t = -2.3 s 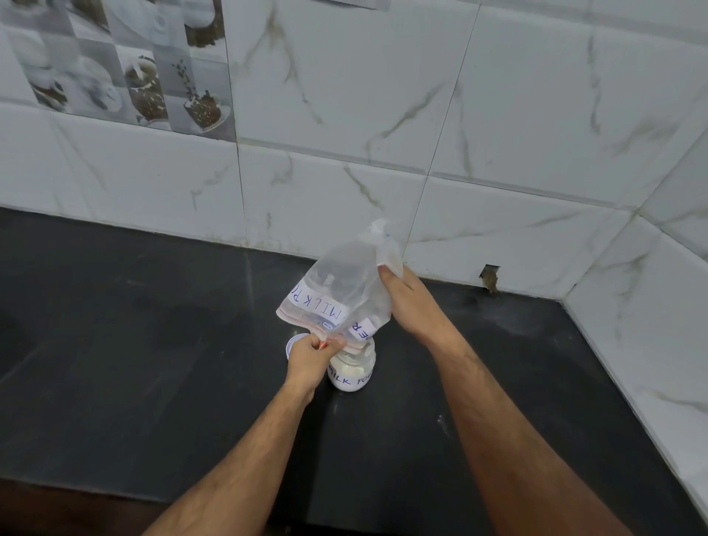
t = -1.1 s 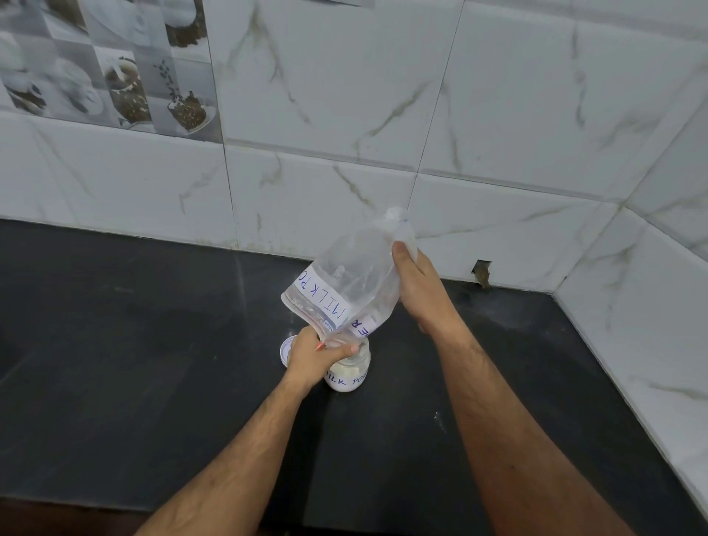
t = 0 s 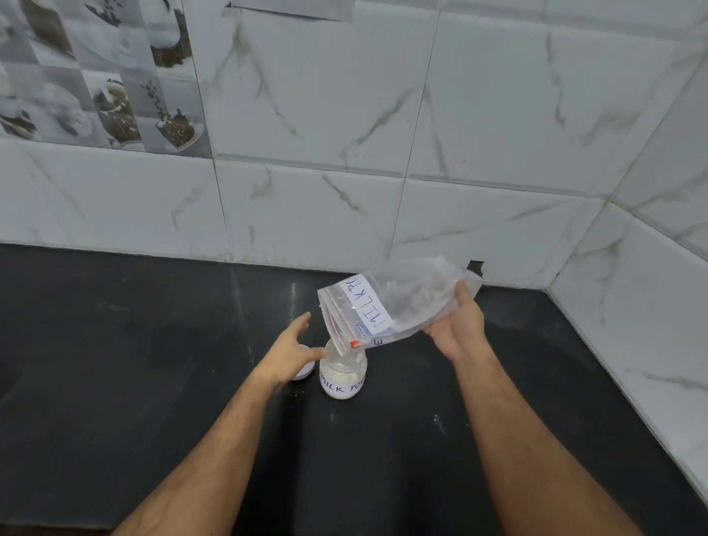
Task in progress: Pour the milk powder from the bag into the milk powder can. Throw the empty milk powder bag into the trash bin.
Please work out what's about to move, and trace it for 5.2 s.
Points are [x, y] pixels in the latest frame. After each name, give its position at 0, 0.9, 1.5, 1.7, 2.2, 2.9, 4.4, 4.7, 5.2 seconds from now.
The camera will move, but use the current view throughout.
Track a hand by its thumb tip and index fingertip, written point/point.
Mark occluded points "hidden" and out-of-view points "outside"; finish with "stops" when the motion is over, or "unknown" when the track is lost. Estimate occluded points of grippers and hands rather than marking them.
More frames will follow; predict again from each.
clear zip bag labeled milk powder: [396, 301] [431, 321] [441, 299] [453, 303] [457, 378] [461, 416] [461, 432] [461, 424] [453, 422]
left hand: [327, 355]/[310, 317] [375, 292]/[378, 294] [391, 271]/[397, 270] [397, 274]/[407, 274] [401, 303]/[394, 313] [410, 372]/[396, 365] [403, 445]/[384, 458] [467, 455]/[463, 440] [473, 488]/[466, 471]
right hand: [458, 282]/[430, 281] [476, 300]/[462, 318] [482, 322]/[469, 311] [498, 289]/[490, 303] [499, 320]/[499, 335] [502, 374]/[498, 380] [546, 486]/[544, 496] [523, 442]/[529, 464] [513, 431]/[516, 437]

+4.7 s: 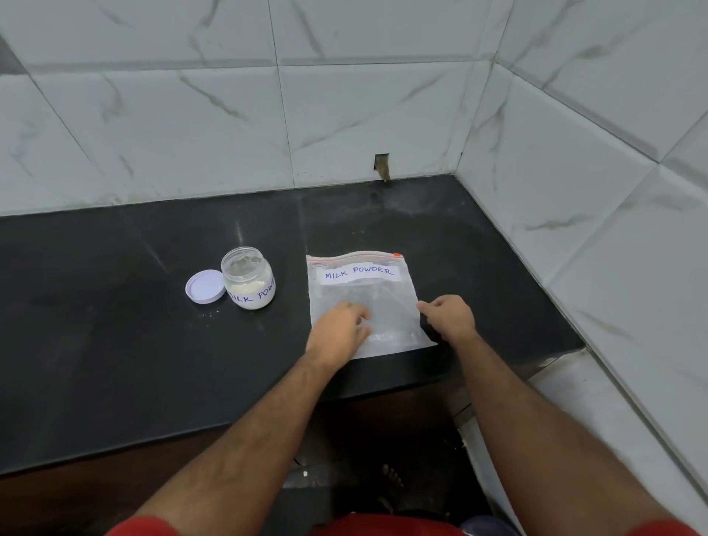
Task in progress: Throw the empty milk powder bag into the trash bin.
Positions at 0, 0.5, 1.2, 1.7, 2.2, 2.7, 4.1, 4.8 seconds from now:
clear zip bag labeled milk powder: [365, 303] [363, 304] [365, 312] [374, 301] [378, 301] [387, 322] [509, 451] outside
left hand: [367, 324]/[365, 315] [381, 350]/[376, 339] [374, 286]/[365, 277] [385, 217]/[386, 220] [376, 220]/[375, 227] [311, 250]/[310, 256] [453, 389]/[463, 364] [522, 500]/[519, 501]
right hand: [420, 304]/[426, 320] [416, 299]/[418, 303] [389, 253]/[394, 256] [389, 232]/[386, 233] [399, 222]/[396, 228] [460, 246]/[459, 252] [604, 483]/[602, 452] outside

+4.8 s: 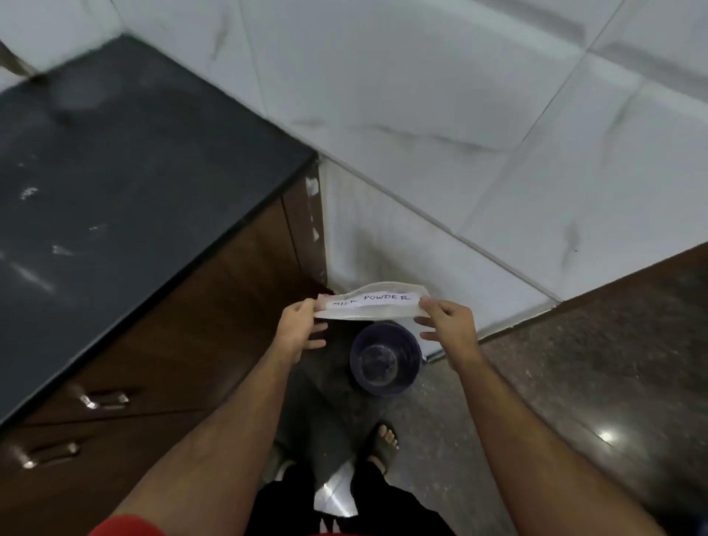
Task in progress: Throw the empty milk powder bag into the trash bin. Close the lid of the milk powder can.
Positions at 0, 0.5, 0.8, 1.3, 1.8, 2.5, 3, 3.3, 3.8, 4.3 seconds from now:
clear zip bag labeled milk powder: [373, 303] [391, 352] [394, 362] [386, 361] hidden hidden hidden hidden hidden hidden
left hand: [319, 304]/[322, 306] [347, 354]/[351, 345] [367, 354]/[348, 350] [386, 369]/[377, 359] [348, 353]/[340, 337] [40, 274]/[21, 240] outside outside outside outside
right hand: [423, 304]/[419, 308] [416, 346]/[411, 346] [411, 368]/[411, 362] [402, 376]/[402, 373] [362, 338]/[368, 330] [74, 274]/[83, 215] outside outside outside outside

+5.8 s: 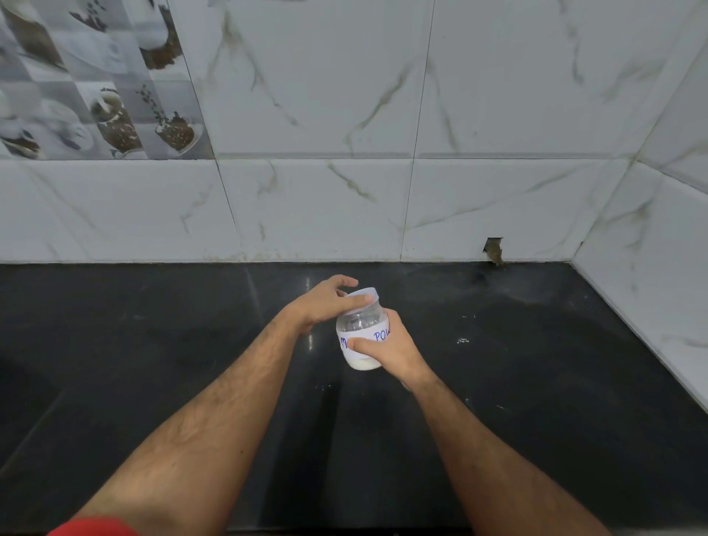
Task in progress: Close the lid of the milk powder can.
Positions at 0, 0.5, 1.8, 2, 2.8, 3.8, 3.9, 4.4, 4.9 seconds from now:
clear jar labeled milk powder: [363, 335] [356, 333] [369, 320] [375, 318] [373, 320] [376, 321] [377, 322] [396, 341] [429, 345]
round white jar lid: [361, 295] [357, 296] [366, 282] [371, 284] [370, 283] [375, 283] [376, 284] [394, 311] [428, 318]
left hand: [371, 295]/[360, 287] [373, 287]/[369, 303] [384, 283]/[364, 265] [377, 287]/[356, 266] [387, 286]/[360, 266] [392, 286]/[374, 269] [392, 288]/[375, 271] [370, 287]/[385, 307] [414, 321]/[413, 320]
right hand: [345, 349]/[363, 316] [341, 346]/[364, 313] [347, 331]/[378, 299] [352, 327]/[386, 295] [350, 327]/[383, 297] [352, 326]/[389, 293] [353, 326]/[389, 292] [376, 356]/[410, 317] [429, 365]/[430, 330]

